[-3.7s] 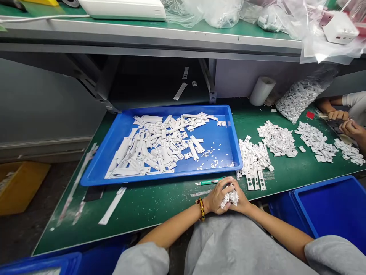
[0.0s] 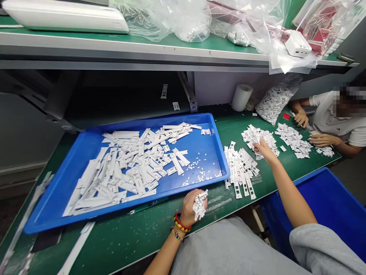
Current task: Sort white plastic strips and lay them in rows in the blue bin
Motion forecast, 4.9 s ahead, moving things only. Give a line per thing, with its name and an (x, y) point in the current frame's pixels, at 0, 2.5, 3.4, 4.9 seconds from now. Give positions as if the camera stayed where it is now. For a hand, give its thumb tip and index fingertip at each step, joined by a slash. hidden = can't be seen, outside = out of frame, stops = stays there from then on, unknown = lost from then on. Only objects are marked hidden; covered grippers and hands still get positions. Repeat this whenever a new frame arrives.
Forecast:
bunch of white plastic strips: (200, 205) (219, 192) (296, 240) (291, 219)
white slotted plastic strip: hidden (254, 178) (286, 199) (286, 201)
left hand: (204, 198)/(205, 195) (228, 189)/(228, 189) (301, 235)/(297, 234) (300, 218)/(290, 214)
right hand: (250, 143)/(252, 142) (254, 179)/(246, 179) (287, 200)/(285, 196) (299, 224)/(297, 220)

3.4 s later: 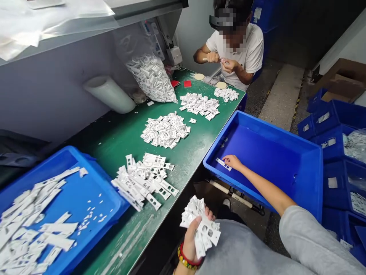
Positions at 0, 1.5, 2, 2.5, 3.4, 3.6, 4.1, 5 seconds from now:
bunch of white plastic strips: (200, 224) (203, 199) (209, 202) (204, 203) (199, 207) (200, 206) (203, 202) (202, 198)
white slotted plastic strip: hidden hidden (216, 195) (231, 160) (219, 163) (219, 166) (218, 168) (219, 165)
left hand: (202, 216)/(206, 212) (208, 193)/(207, 190) (214, 197)/(210, 192) (208, 197)/(207, 195) (201, 202)/(202, 197) (201, 200)/(203, 196) (204, 196)/(206, 194) (205, 193)/(202, 189)
right hand: (226, 163)/(223, 161) (211, 197)/(213, 192) (216, 202)/(220, 201) (230, 159)/(229, 158) (225, 166)/(223, 166) (221, 170)/(223, 169) (220, 171)/(219, 168) (230, 166)/(227, 168)

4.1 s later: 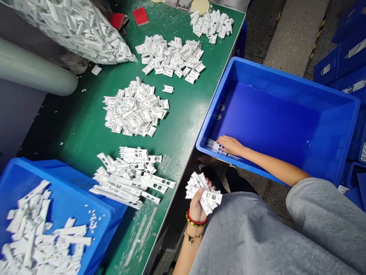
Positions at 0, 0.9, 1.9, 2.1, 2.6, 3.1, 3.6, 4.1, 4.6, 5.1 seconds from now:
white slotted plastic strip: hidden (230, 165) (218, 138) stops
white slotted plastic strip: hidden hidden hidden hidden (222, 150) (220, 132) (220, 136) stops
white slotted plastic strip: hidden hidden hidden hidden hidden hidden (213, 182) (221, 173) (235, 121) (223, 130)
left hand: (203, 187)/(206, 181) (203, 188)/(200, 180) (207, 191)/(203, 183) (210, 188)/(206, 182) (210, 191)/(207, 181) (210, 190)/(208, 182) (214, 182)/(208, 177) (213, 184)/(209, 178) (213, 189)/(209, 182) (212, 191)/(209, 183)
right hand: (220, 148)/(217, 145) (231, 152)/(227, 152) (219, 139)/(219, 137) (213, 159)/(215, 157) (225, 152)/(224, 152) (222, 138)/(221, 136) (216, 178)/(220, 177) (222, 172)/(221, 168) (233, 126)/(233, 125) (225, 131)/(224, 129)

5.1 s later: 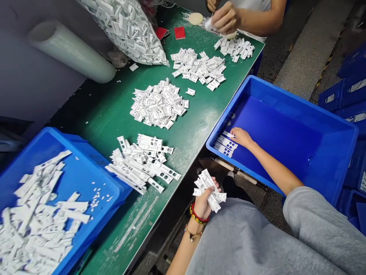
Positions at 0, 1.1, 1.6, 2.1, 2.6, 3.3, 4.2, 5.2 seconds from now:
bunch of white plastic strips: (209, 190) (202, 190) (201, 194) (202, 193) (204, 191) (204, 197) (202, 194) (210, 193)
white slotted plastic strip: hidden (235, 153) (232, 128) (231, 132) stops
white slotted plastic strip: hidden hidden hidden hidden hidden (209, 184) hidden (234, 130)
left hand: (216, 186)/(213, 180) (207, 185)/(203, 182) (207, 189)/(203, 185) (208, 187)/(204, 184) (208, 187)/(207, 182) (214, 190)/(209, 187) (203, 182)/(202, 183) (217, 185)/(214, 180)
right hand: (231, 137)/(231, 135) (247, 140)/(242, 140) (229, 129)/(228, 126) (228, 134)/(227, 133) (227, 151)/(225, 150) (231, 143)/(228, 140) unknown

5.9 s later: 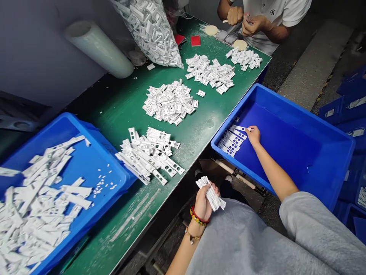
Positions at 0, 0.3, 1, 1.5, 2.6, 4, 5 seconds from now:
bunch of white plastic strips: (210, 193) (209, 191) (208, 182) (223, 202) (209, 191) (206, 196) (205, 187)
white slotted plastic strip: hidden hidden (217, 181) hidden (240, 126) stops
left hand: (212, 184)/(211, 185) (212, 182)/(211, 182) (216, 175)/(212, 174) (224, 193)/(226, 184) (215, 184)/(214, 179) (209, 186)/(210, 180) (204, 175)/(209, 172)
right hand: (246, 128)/(250, 128) (242, 133)/(243, 131) (220, 181)/(220, 183) unknown

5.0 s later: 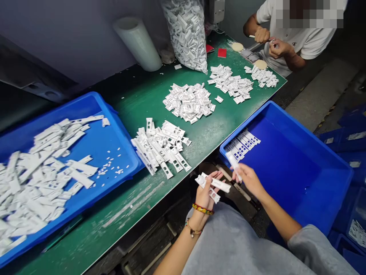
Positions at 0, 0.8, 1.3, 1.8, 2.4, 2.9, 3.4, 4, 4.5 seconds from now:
bunch of white plastic strips: (212, 186) (204, 193) (209, 189) hidden hidden hidden hidden hidden hidden
white slotted plastic strip: (234, 165) (255, 132) stops
white slotted plastic strip: hidden hidden (213, 186) (222, 177) (261, 128) (257, 129) (254, 132) stops
white slotted plastic strip: hidden hidden hidden hidden (205, 197) (213, 202) (216, 194) (253, 139) (186, 153)
left hand: (213, 175)/(216, 173) (206, 183)/(211, 181) (212, 181)/(215, 177) unknown
right hand: (237, 166)/(232, 169) (258, 133)/(256, 131) (258, 133)/(258, 130) (227, 176)/(224, 177) (260, 127)/(260, 125) (254, 127)/(253, 126) (221, 197)/(219, 203) (253, 144)/(252, 146) (186, 159)/(187, 158)

